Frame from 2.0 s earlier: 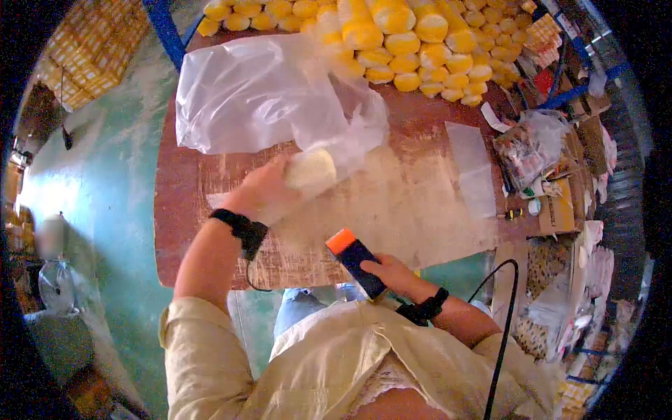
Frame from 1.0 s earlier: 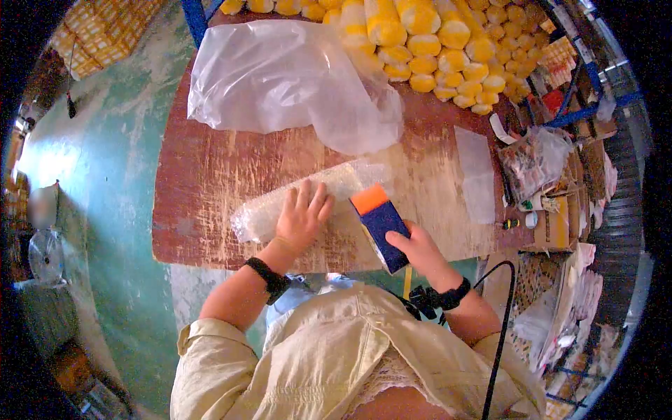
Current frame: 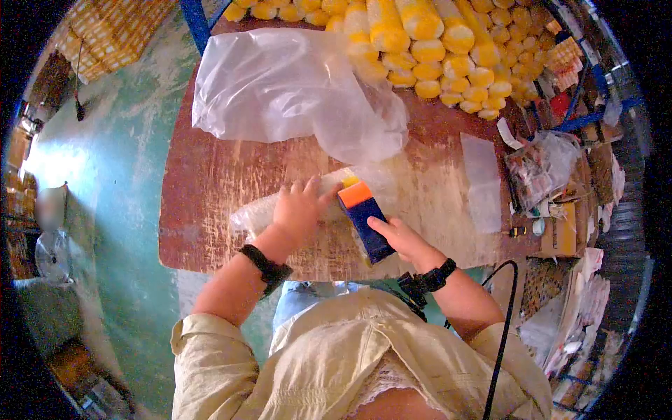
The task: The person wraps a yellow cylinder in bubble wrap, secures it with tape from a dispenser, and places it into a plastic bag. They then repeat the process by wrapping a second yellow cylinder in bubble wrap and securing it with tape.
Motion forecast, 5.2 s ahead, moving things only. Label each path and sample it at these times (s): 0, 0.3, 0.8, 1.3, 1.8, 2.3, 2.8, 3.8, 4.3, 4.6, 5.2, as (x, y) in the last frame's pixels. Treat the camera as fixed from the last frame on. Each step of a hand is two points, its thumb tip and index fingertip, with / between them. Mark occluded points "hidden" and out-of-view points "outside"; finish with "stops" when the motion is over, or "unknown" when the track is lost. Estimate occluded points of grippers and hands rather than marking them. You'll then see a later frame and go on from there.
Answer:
bubble-wrapped cylinder: (310, 197) (313, 179) (299, 180) (309, 186) (302, 181) (302, 164) (302, 190) (315, 204) (315, 205) (306, 202) (302, 196)
blue and orange tape dispenser with yellow tape: (365, 223) (363, 234) (358, 223) (364, 231) (361, 208) (356, 229) (386, 236) (373, 243) (355, 277) (381, 265) (313, 247)
left hand: (321, 223)/(338, 182) (310, 191)/(324, 153) (302, 199)/(323, 166) (309, 191)/(321, 153) (309, 195)/(331, 158) (299, 172)/(322, 143) (311, 203)/(323, 159) (314, 219)/(330, 179) (316, 217)/(330, 179) (270, 235)/(283, 201) (288, 240)/(273, 202)
right hand: (370, 221)/(363, 228) (365, 234)/(360, 237) (360, 221)/(355, 227) (366, 231)/(357, 234) (369, 202)/(355, 208) (360, 224)/(351, 232) (396, 225)/(383, 235) (371, 234)/(371, 250) (357, 255)/(348, 268) (386, 256)/(380, 266) (313, 241)/(319, 254)

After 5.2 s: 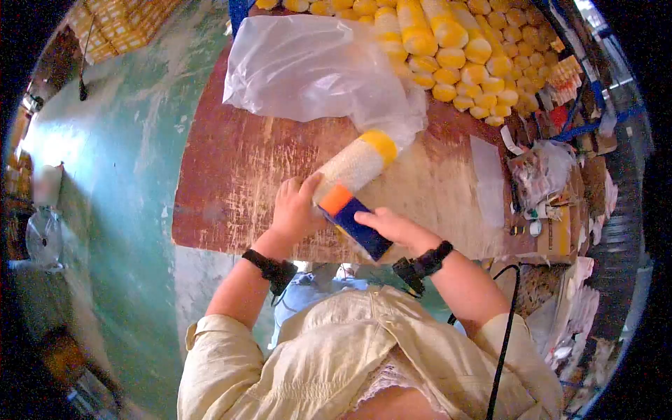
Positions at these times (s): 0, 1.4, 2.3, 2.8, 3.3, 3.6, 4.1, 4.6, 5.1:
bubble-wrapped cylinder: (346, 173) (350, 165) (331, 154) (342, 155) (337, 176) (321, 172) (321, 167) (313, 168) (289, 155)
blue and orange tape dispenser with yellow tape: (355, 223) (383, 228) (374, 225) (371, 220) (396, 232) (364, 225) (349, 228) (372, 234) (313, 203)
left hand: (327, 216)/(318, 176) (333, 218)/(336, 178) (298, 203)/(297, 163) (341, 177)/(342, 136) (337, 198)/(318, 161) (307, 187)/(296, 163) (333, 180)/(325, 136) (317, 173)/(312, 133) (281, 157)/(281, 132)
right hand: (357, 215)/(359, 231) (377, 225)/(379, 234) (372, 222)/(373, 236) (356, 210)/(363, 225) (387, 233)/(390, 237) (358, 226)/(365, 226) (348, 231)/(353, 232) (368, 242)/(372, 243) (312, 208)/(318, 209)

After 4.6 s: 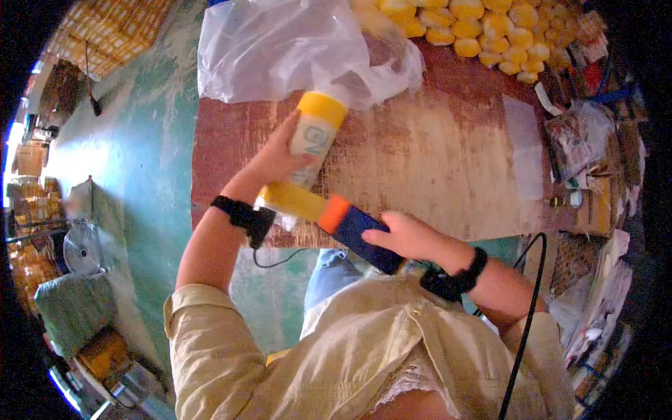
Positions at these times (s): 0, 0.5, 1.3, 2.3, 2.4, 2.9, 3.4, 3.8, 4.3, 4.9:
bubble-wrapped cylinder: (304, 152) (278, 140) (256, 135) (256, 136) (263, 139) (290, 197) (295, 213) (309, 206) (299, 213) (300, 203)
blue and orange tape dispenser with yellow tape: (360, 233) (292, 200) (291, 202) (371, 177) (397, 173) (416, 175) (416, 175) (416, 175) (416, 175) (404, 170)
left hand: (309, 157)/(298, 113) (269, 145)/(266, 118) (244, 137)/(239, 112) (261, 156)/(233, 116) (264, 161)/(244, 124) (282, 235)/(267, 182) (305, 245)/(264, 169) (290, 206)/(287, 187) (284, 225)/(285, 211) (306, 249)/(286, 188)
right hand: (366, 237)/(375, 234) (301, 199)/(315, 197) (289, 196)/(311, 198) (372, 198)/(386, 182) (396, 193)/(409, 178) (319, 176)/(318, 169) (309, 258)/(320, 169) (333, 214)/(320, 199) (294, 199)/(299, 178) (410, 199)/(416, 181)

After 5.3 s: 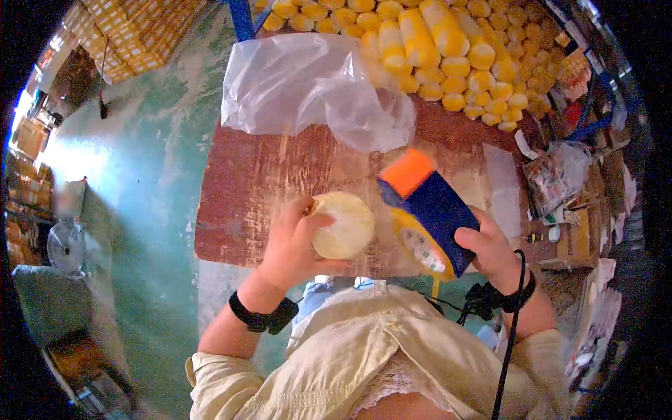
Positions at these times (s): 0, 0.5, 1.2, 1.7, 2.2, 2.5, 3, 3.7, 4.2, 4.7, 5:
bubble-wrapped cylinder: (340, 227) (331, 235) (326, 235) (328, 229) (332, 214) (331, 197) (325, 212) (336, 211) (331, 218) (324, 230) (325, 232)
blue and orange tape dispenser with yellow tape: (428, 214) (383, 256) (392, 255) (407, 245) (403, 227) (424, 236) (417, 230) (418, 233) (388, 236) (343, 237) (350, 244)
left hand: (345, 261)/(329, 217) (362, 282)/(354, 258) (354, 279)/(347, 252) (359, 277)/(352, 238) (349, 236)/(334, 202) (329, 226)/(301, 190) (333, 249)/(315, 232) (325, 225)/(325, 214) (311, 230)/(302, 217) (336, 266)/(323, 234) (336, 272)/(326, 241)
right hand: (451, 233)/(436, 216) (404, 240)/(393, 241) (417, 238)/(402, 247) (442, 232)/(411, 233) (436, 194)/(413, 214) (470, 236)/(439, 236) (469, 199)/(425, 220) (469, 206)/(427, 227) (442, 195)/(400, 225) (374, 186)/(353, 208) (371, 198)/(361, 219)

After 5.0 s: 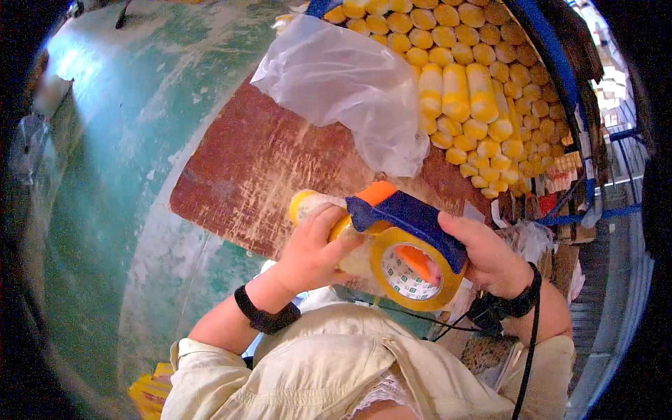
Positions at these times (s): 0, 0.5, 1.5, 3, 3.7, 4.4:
bubble-wrapped cylinder: (336, 228) (347, 196) (443, 244) (456, 251) (456, 251) (422, 230)
blue and orange tape dispenser with yellow tape: (410, 243) (456, 251) (473, 303) (478, 304) (467, 299) (461, 270)
left hand: (350, 270)/(362, 236) (351, 232)/(341, 182) (489, 285)/(498, 269) (513, 344)/(521, 339) (443, 258)/(440, 259) (440, 241)/(442, 233)
right hand: (439, 209)/(411, 225) (500, 255)/(464, 246) (471, 322)/(472, 310) (480, 311)/(477, 305) (466, 312)/(468, 296) (454, 283)/(464, 277)

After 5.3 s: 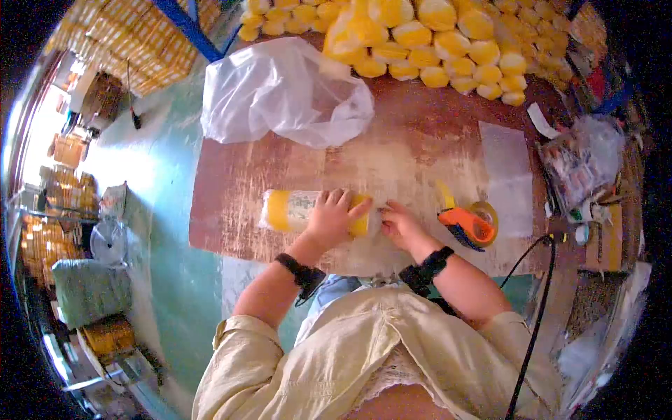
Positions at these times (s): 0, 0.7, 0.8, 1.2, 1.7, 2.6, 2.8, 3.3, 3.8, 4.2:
bubble-wrapped cylinder: (317, 212) (337, 196) (356, 202) (377, 220) (384, 230) (405, 229) (397, 223) (404, 221) (362, 237) (321, 228)
blue and orange tape dispenser with yellow tape: (469, 225) (469, 225) (469, 225) (469, 225) (469, 225) (469, 225) (472, 223) (465, 216) (480, 197) (464, 203)
left hand: (351, 233)/(368, 196) (321, 201)/(313, 167) (355, 226)/(340, 181) (361, 226)/(358, 190) (367, 218)/(369, 194) (381, 247)/(385, 221) (378, 250)/(379, 214) (383, 248)/(386, 212) (367, 262)/(371, 227) (351, 267)/(352, 229)
right hand: (381, 213)/(377, 205) (404, 212)/(409, 173) (393, 224)/(403, 174) (388, 234)/(397, 190) (383, 228)/(386, 221) (417, 200)/(417, 191) (471, 230)/(475, 220) (468, 238)/(483, 219) (491, 180)/(474, 180) (460, 166)/(422, 182)

